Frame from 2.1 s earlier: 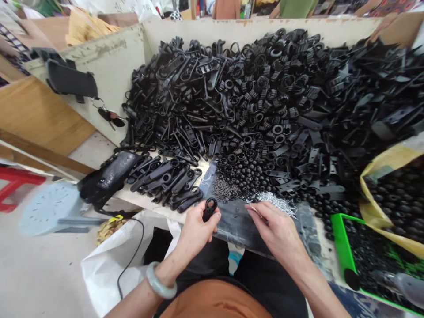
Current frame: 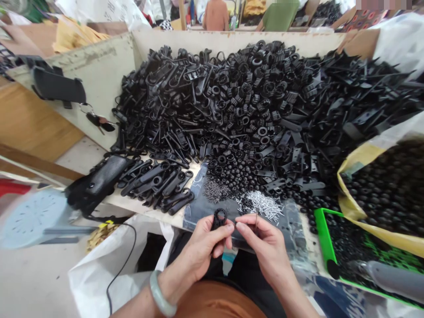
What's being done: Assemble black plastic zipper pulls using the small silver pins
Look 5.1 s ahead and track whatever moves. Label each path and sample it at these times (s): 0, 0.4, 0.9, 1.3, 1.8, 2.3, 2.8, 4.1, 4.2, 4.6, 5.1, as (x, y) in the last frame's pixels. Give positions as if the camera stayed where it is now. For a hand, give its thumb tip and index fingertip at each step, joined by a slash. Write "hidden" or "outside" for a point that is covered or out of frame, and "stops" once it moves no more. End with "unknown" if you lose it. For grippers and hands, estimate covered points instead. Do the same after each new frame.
black plastic zipper pull with ring end: (219, 220) (218, 222) (217, 225) (219, 224) (223, 232) (228, 239) (228, 238) (222, 225) stops
thin metal pick tool: (256, 224) (256, 228) (253, 231) (255, 230) (257, 239) (265, 241) (247, 242) (234, 240) (234, 240) (232, 239) (229, 244)
left hand: (237, 223)/(232, 229) (236, 225)/(232, 231) (235, 226)/(232, 233) (237, 226)/(231, 235) (240, 232)/(227, 236) (237, 260)/(242, 237) (232, 260)/(235, 245) (230, 226)/(230, 229) stops
right hand: (238, 224)/(236, 223) (238, 228)/(235, 227) (237, 230)/(233, 230) (238, 231)/(235, 228) (241, 237)/(239, 237) (250, 236)/(249, 237) (237, 238)/(234, 238) (245, 242)/(228, 224) (245, 241)/(230, 226) (245, 241)/(229, 230) (248, 245)/(228, 231)

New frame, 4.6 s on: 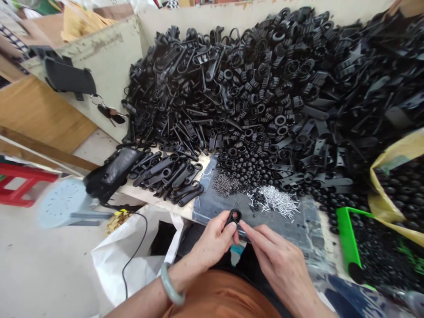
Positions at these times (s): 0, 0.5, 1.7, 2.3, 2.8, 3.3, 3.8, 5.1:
black plastic zipper pull with ring end: (233, 219) (231, 220) (231, 207) (228, 214) (235, 216) (236, 214) (252, 233) (186, 186)
thin metal pick tool: (242, 233) (240, 238) (319, 194) (251, 243) (254, 251) (247, 250) (263, 228) (211, 151)
flat black plastic cover plate: hidden hidden hidden (247, 233) (244, 231) (238, 218) (252, 234) (186, 186)
left hand: (241, 221)/(240, 226) (241, 221)/(239, 225) (243, 205)/(236, 195) (248, 215)/(235, 202) (243, 218)/(245, 213) (247, 218)/(248, 214) (256, 251)/(265, 241) (190, 188)/(192, 180)
right hand: (257, 236)/(239, 224) (260, 241)/(239, 225) (304, 184)/(295, 181) (251, 243)/(245, 224) (249, 245)/(241, 229) (247, 245)/(236, 228) (244, 233)/(237, 223) (211, 156)/(211, 160)

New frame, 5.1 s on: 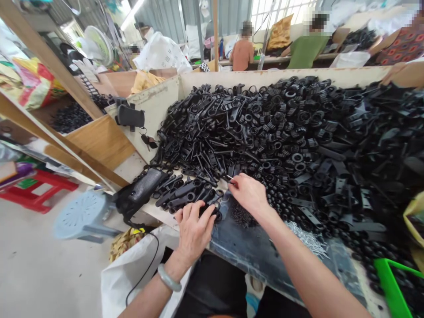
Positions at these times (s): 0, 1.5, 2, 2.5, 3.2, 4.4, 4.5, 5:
thin metal pick tool: (231, 178) (340, 228) (309, 206) (316, 212) hidden hidden hidden (285, 292)
black plastic zipper pull with ring end: hidden (247, 250) (250, 250) (252, 245) (258, 259) (261, 276) stops
black plastic ring insert: hidden hidden hidden (300, 221) (277, 260) (271, 266) (270, 266) (267, 272)
left hand: (211, 213)/(213, 205) (261, 258)/(256, 248) (262, 254)/(257, 246) (266, 233)/(260, 230) (266, 249)/(266, 252) (269, 257)/(268, 265) (266, 256)/(269, 272) (280, 280)/(281, 286)
right hand: (231, 183)/(230, 187) (326, 218)/(318, 216) (298, 206)/(299, 211) (302, 216)/(300, 227) (283, 269)/(275, 253) (278, 276)/(270, 257) (278, 277)/(270, 259) (281, 286)/(270, 267)

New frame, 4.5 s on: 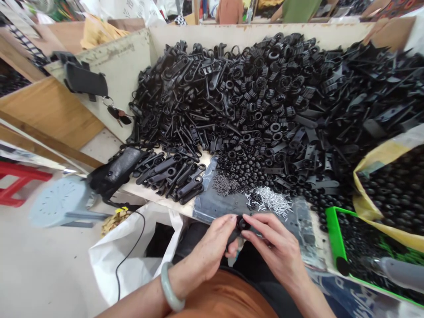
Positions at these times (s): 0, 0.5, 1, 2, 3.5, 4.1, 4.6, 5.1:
thin metal pick tool: hidden (253, 240) hidden hidden hidden (281, 218) (257, 215) (256, 213)
black plastic zipper pull with ring end: (235, 231) (234, 232) (235, 221) (226, 225) (227, 233) (234, 207) (219, 205) (222, 212)
black plastic ring insert: (242, 223) (239, 227) (236, 220) (229, 219) (230, 229) (237, 205) (222, 200) (224, 207)
left hand: (239, 215)/(242, 228) (249, 232)/(251, 237) (234, 225)/(241, 219) (240, 229)/(232, 224) (239, 243)/(235, 243) (231, 210)/(231, 210) (234, 206)/(228, 213) (239, 212)/(229, 220)
right hand: (249, 230)/(242, 217) (251, 237)/(242, 224) (242, 221)/(235, 209) (233, 222)/(228, 211) (233, 226)/(228, 226) (268, 209)/(263, 212) (256, 212)/(250, 216) (242, 214)/(236, 219)

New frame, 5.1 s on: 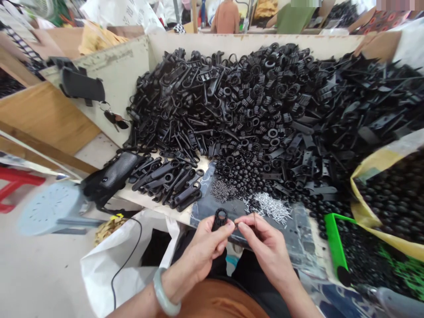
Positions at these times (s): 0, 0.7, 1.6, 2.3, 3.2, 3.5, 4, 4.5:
thin metal pick tool: (254, 222) (262, 234) (251, 240) (236, 236) (236, 237) (234, 236) (242, 235) (268, 169)
black plastic zipper pull with ring end: (219, 221) (226, 225) (232, 233) (227, 225) (226, 225) (225, 225) (217, 218) (222, 219)
black plastic ring insert: (221, 216) (227, 221) (235, 225) (231, 221) (228, 220) (227, 221) (221, 214) (225, 205)
left hand: (237, 221)/(227, 229) (242, 228)/(227, 237) (238, 249)/(235, 244) (235, 228)/(232, 232) (233, 224)/(231, 228) (231, 225)/(230, 230) (224, 221)/(223, 222) (232, 215)/(229, 213)
right hand: (240, 223)/(235, 227) (243, 233)/(239, 230) (242, 236)/(236, 235) (243, 240)/(231, 225) (247, 239)/(231, 231) (249, 239)/(233, 230) (259, 248)/(240, 237) (272, 175)/(266, 174)

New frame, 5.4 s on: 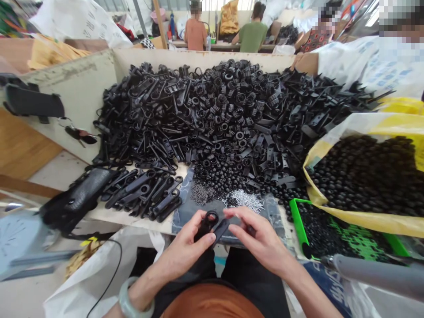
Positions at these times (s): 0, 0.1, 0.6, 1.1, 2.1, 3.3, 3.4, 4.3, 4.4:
thin metal pick tool: (237, 222) (236, 231) (222, 245) (217, 253) hidden (193, 169) (181, 156) hidden hidden
black plastic zipper pull with ring end: (207, 224) (207, 227) (205, 224) (208, 222) (215, 229) (166, 205) stops
black plastic ring insert: (211, 218) (212, 222) (204, 210) (205, 211) (217, 222) hidden hidden hidden hidden
flat black plastic cover plate: (222, 228) (223, 235) (214, 227) (212, 227) (215, 231) (166, 205) stops
black plastic zipper pull with ring end: hidden hidden hidden hidden hidden hidden (175, 156) (209, 251) (205, 235)
left hand: (215, 232)/(214, 222) (217, 238)/(215, 227) (201, 212)/(215, 216) (210, 219)/(216, 216) (218, 235)/(225, 230) (155, 202)/(155, 200) (158, 203)/(157, 197) (218, 234)/(227, 243) (211, 221)/(218, 226)
right hand: (231, 224)/(225, 219) (228, 236)/(223, 231) (223, 243)/(214, 233) (219, 243)/(211, 234) (213, 235)/(211, 224) (187, 168)/(187, 167) (175, 162)/(177, 158) (226, 227)/(220, 223) (248, 192)/(243, 190)

